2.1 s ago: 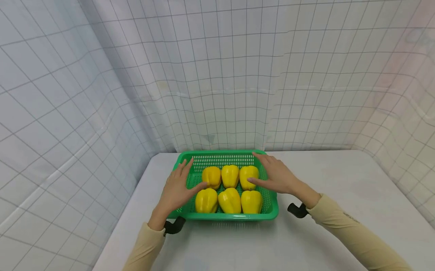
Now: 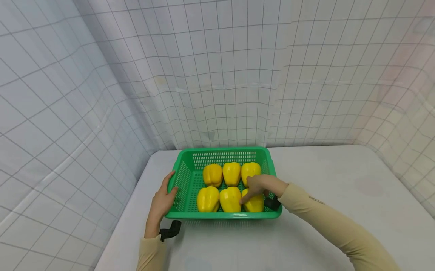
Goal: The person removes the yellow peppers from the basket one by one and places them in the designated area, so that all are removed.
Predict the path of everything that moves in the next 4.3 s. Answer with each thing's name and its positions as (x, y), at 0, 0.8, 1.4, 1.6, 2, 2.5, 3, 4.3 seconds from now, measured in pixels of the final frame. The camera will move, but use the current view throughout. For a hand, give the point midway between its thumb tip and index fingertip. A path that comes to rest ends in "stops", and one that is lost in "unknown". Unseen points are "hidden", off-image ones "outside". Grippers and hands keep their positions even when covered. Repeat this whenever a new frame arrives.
yellow bell pepper: (254, 201) (253, 199) (252, 195) (252, 193) (252, 190) (251, 185) (255, 177) (282, 160)
right hand: (237, 191) (238, 192) (238, 187) (238, 187) (238, 185) (238, 178) (244, 170) (275, 152)

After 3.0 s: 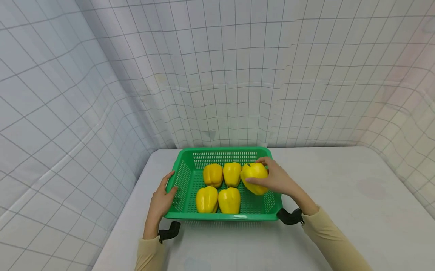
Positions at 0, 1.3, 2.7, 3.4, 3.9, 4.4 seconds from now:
yellow bell pepper: (256, 178) (284, 161) (293, 166) stops
right hand: (245, 171) (276, 153) (287, 159) stops

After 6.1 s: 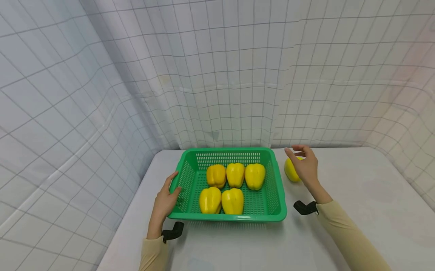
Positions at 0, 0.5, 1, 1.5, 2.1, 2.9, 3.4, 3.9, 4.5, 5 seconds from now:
right hand: (283, 149) (266, 153) (253, 158) (245, 162) (243, 163) (242, 167) stops

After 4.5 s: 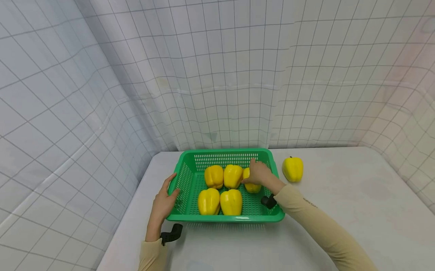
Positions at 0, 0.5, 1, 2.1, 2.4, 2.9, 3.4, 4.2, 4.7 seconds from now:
yellow bell pepper: (252, 180) (252, 180) (252, 178) (255, 166) (258, 163) (265, 161) (271, 159) (298, 155) (312, 156)
right hand: (241, 170) (241, 171) (241, 168) (245, 160) (249, 157) (257, 155) (265, 150) (294, 147) (307, 148)

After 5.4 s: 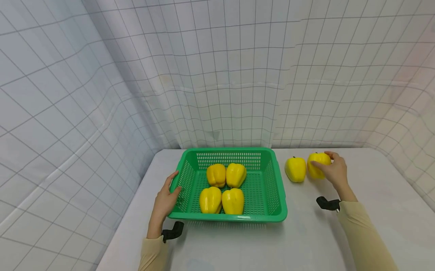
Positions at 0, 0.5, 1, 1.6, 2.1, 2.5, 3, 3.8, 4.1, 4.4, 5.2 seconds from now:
right hand: (312, 156) (311, 158) (309, 159) (310, 159) (312, 159) (309, 154) (288, 148) (249, 168) (240, 175) (233, 182) (228, 190)

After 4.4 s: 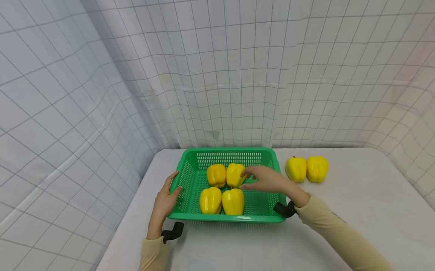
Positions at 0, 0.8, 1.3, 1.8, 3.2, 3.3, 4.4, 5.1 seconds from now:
yellow bell pepper: (233, 202) (233, 202) (233, 202) (233, 202) (233, 202) (233, 202) (233, 198) (236, 190)
right hand: (234, 182) (228, 190) (226, 193) (224, 194) (223, 195) (223, 195) (224, 190) (226, 183)

